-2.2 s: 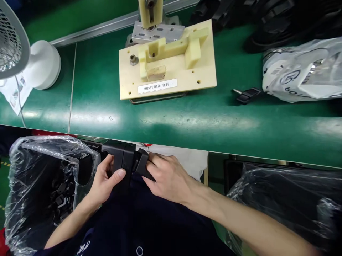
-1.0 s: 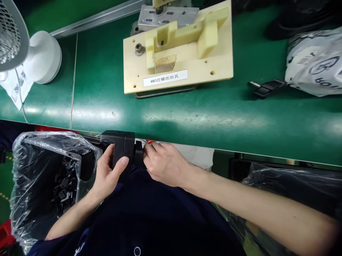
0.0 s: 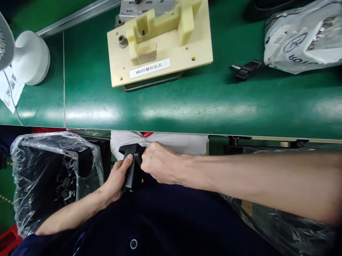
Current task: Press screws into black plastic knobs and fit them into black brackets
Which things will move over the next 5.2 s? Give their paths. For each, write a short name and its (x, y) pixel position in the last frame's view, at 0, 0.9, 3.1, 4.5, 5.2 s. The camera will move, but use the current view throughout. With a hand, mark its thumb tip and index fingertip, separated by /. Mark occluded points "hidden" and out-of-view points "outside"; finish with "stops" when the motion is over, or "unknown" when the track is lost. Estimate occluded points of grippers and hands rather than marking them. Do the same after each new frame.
black plastic bracket body: (131, 167) (112, 155) (117, 166) (145, 129) (268, 76)
black curved bracket with knob: (141, 155) (129, 156) (141, 172) (178, 103) outside
left hand: (134, 150)/(135, 164) (116, 151)/(119, 153) (124, 177)/(120, 161) unknown
right hand: (154, 166)/(157, 172) (126, 161)/(131, 155) (138, 187)/(135, 175) (149, 158)/(150, 129) outside/(285, 73)

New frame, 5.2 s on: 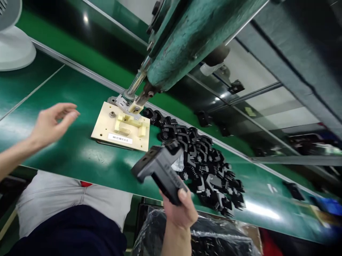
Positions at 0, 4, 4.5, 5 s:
black curved bracket: hidden hidden (35, 214) (62, 221)

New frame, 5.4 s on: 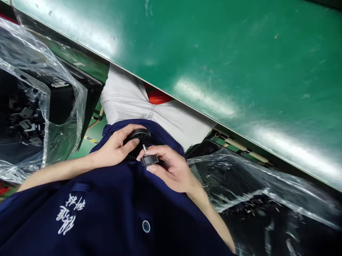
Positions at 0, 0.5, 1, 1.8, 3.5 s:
black curved bracket: (137, 139) (146, 141) hidden hidden hidden
black knob with screw: (150, 159) (153, 146) hidden hidden hidden
left hand: (139, 138)/(146, 130) (150, 154)/(161, 132) unknown
right hand: (148, 165)/(144, 151) (154, 151)/(154, 130) unknown

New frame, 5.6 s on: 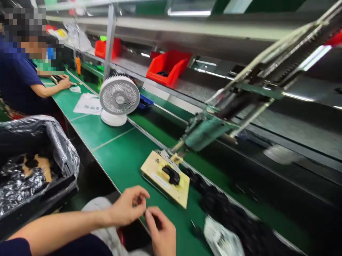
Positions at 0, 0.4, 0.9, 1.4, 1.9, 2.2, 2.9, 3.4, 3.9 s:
small metal fastener: (146, 208) (158, 207) (167, 185) (170, 174) (172, 166) stops
left hand: (149, 205)/(149, 199) (162, 200)/(159, 191) (167, 184)/(167, 181) (168, 166)/(173, 163) (171, 165)/(177, 157) (171, 165)/(178, 156) (172, 165)/(179, 154) (172, 164)/(181, 154) (172, 164)/(179, 150)

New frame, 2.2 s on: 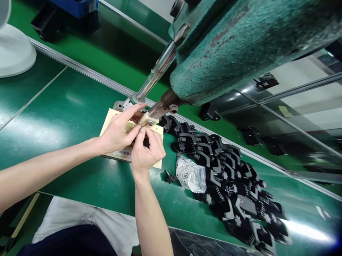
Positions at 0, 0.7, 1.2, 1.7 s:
left hand: (138, 124)/(148, 104) (139, 124)/(149, 101) (139, 122)/(153, 99) (139, 123)/(147, 93)

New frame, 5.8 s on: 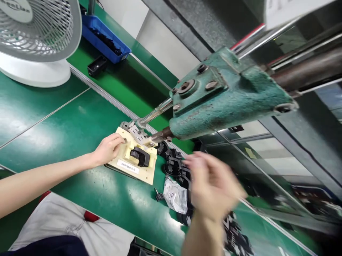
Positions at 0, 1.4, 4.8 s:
left hand: (118, 143)/(125, 144) (123, 140)/(127, 143) (116, 203)/(116, 190)
right hand: (190, 161)/(192, 152) (138, 155)/(143, 147) (116, 204)/(109, 203)

